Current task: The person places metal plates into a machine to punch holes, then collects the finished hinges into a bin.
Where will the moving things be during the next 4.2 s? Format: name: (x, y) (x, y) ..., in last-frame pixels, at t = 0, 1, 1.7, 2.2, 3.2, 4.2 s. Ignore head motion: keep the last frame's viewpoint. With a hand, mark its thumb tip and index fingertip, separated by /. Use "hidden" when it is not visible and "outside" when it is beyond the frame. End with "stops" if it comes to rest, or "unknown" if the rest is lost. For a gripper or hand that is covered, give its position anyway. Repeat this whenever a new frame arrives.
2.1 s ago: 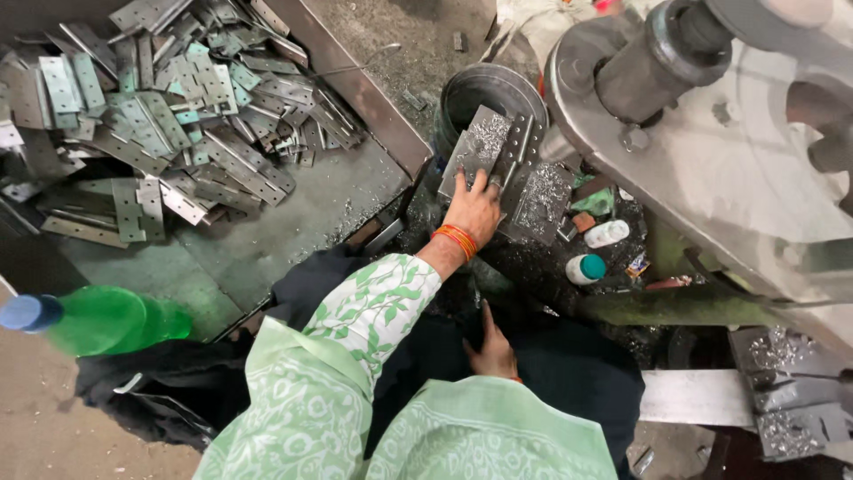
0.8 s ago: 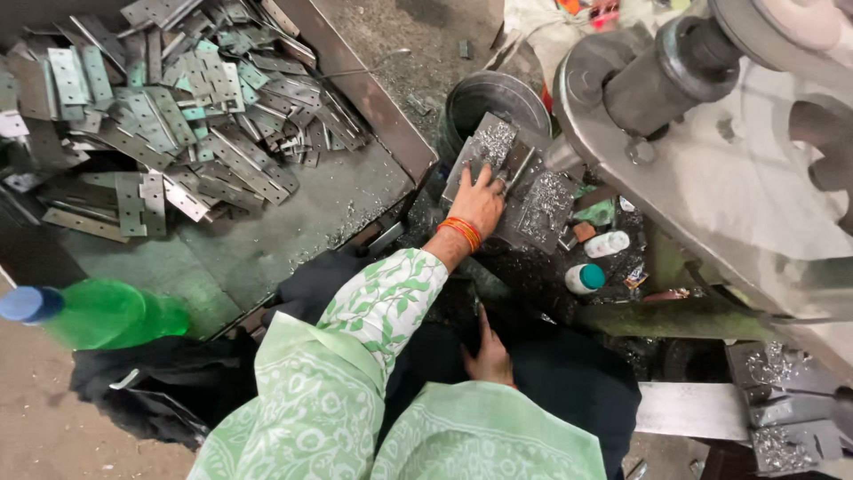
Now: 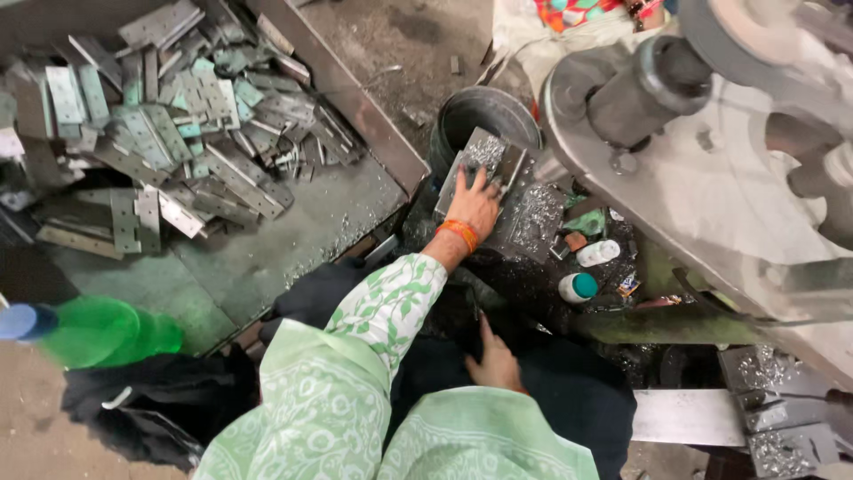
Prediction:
steel hinge: hidden (503, 236) (503, 231) (487, 219) (497, 201) (507, 174)
left hand: (492, 207)/(494, 193) (482, 243)/(486, 229) (458, 219)/(465, 195) (479, 249)/(472, 233) (482, 226)/(480, 218) (489, 209)/(487, 200)
right hand: (465, 356)/(483, 310) (476, 334)/(492, 306) (511, 254)/(515, 237) (491, 282)/(498, 250) (466, 348)/(487, 306) (451, 358)/(472, 315)

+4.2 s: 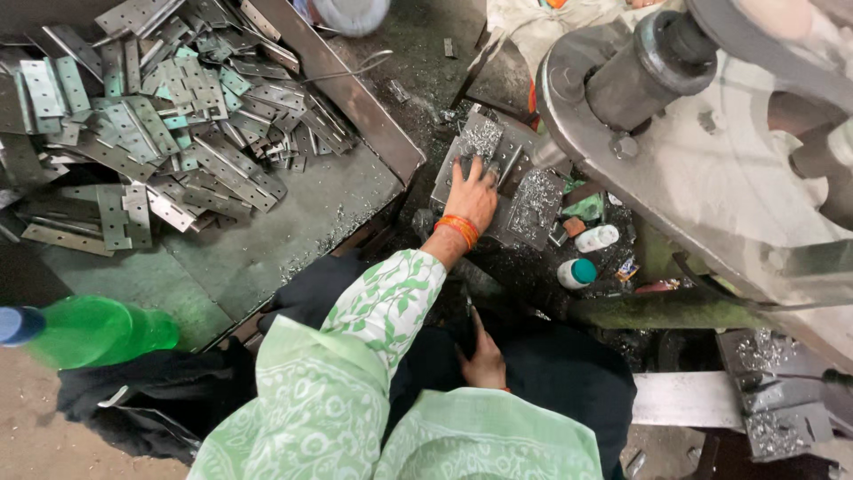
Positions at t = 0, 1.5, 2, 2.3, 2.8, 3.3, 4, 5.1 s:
bent metal lever with black grip: (467, 304) (459, 281) (458, 277) (462, 281) (468, 280) (480, 292) stops
steel hinge: hidden hidden hidden (307, 232) (315, 199) (492, 208) (491, 191) (497, 174)
left hand: (491, 200)/(489, 191) (248, 200)/(234, 181) (248, 220)/(237, 203) (296, 245)/(287, 228) (311, 216)/(316, 192) (488, 250)/(504, 240) (479, 221)/(476, 213) (481, 203)/(482, 194)
right hand: (456, 351)/(476, 307) (476, 317)/(486, 286) (474, 317)/(484, 285) (477, 318)/(486, 287) (476, 319)/(485, 287) (476, 321)/(487, 289) (471, 333)/(493, 290) (469, 335)/(485, 294)

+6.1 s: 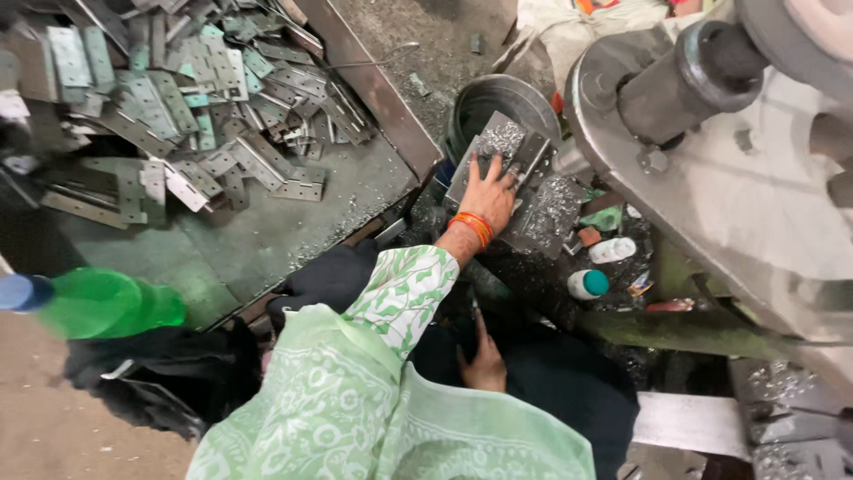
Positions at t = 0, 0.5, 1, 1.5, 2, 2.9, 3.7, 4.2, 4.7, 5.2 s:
bent metal lever with black grip: (471, 301) (477, 299) (483, 301) (482, 289) (482, 289) (485, 291) (471, 300) (472, 298) (479, 290) (472, 302)
steel hinge: hidden (510, 191) (502, 218) (498, 222) (505, 211) (509, 194) (514, 177) (513, 172) (516, 160) (524, 165)
left hand: (508, 195)/(508, 182) (492, 230)/(488, 221) (482, 252)/(485, 234) (485, 224)/(486, 209) (476, 203)/(488, 176) (491, 224)/(491, 212) (495, 208)/(496, 199) (499, 198)/(500, 189) (497, 207)/(497, 192) (497, 190)/(494, 174)
right hand: (455, 348)/(477, 308) (472, 346)/(491, 304) (472, 343)/(491, 302) (513, 292)/(540, 260) (518, 250)/(524, 231) (473, 340)/(496, 297) (458, 349)/(481, 307) (465, 343)/(482, 303) (470, 334)/(487, 297) (459, 347)/(477, 304)

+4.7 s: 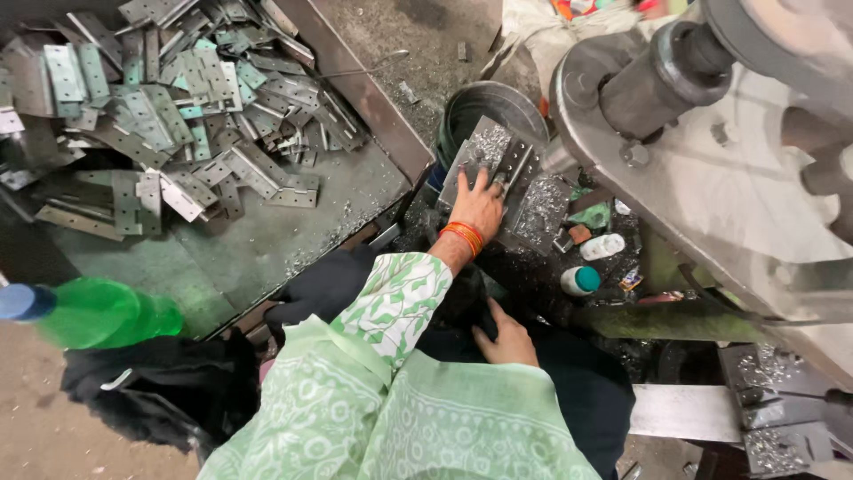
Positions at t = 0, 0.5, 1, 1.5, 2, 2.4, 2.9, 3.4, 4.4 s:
bent metal lever with black grip: (482, 291) (475, 303) (468, 283) (476, 291) (476, 293) (477, 288) (472, 296) (482, 297) (468, 307)
steel hinge: hidden hidden hidden (303, 243) (274, 273) (301, 218) (492, 210) (507, 205) (506, 191)
left hand: (497, 209)/(497, 195) (497, 193)/(494, 177) (315, 196)/(317, 188) (308, 262)/(301, 240) (278, 287)/(254, 257) (298, 234)/(299, 201) (486, 256)/(505, 239) (489, 234)/(485, 225) (490, 225)/(486, 214)
right hand: (475, 334)/(490, 298) (464, 348)/(480, 305) (480, 326)/(492, 294) (483, 336)/(495, 305) (483, 346)/(495, 311) (482, 342)/(493, 305) (479, 334)/(490, 300) (476, 337)/(492, 300) (453, 356)/(480, 316)

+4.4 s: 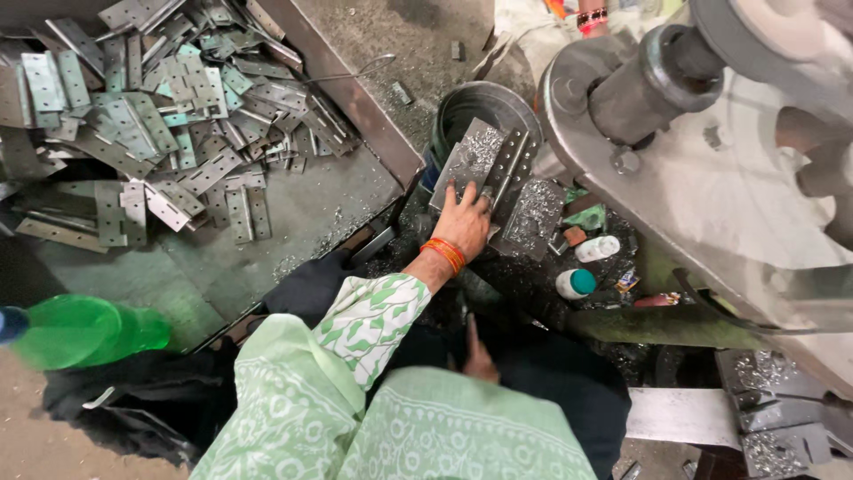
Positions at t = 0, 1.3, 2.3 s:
bent metal lever with black grip: (464, 307) (472, 307) (484, 291)
left hand: (484, 225)/(480, 214) (489, 212)/(492, 200) (491, 213)/(492, 204)
right hand: (449, 355)/(475, 316) (460, 347)/(483, 305) (480, 330)/(499, 293)

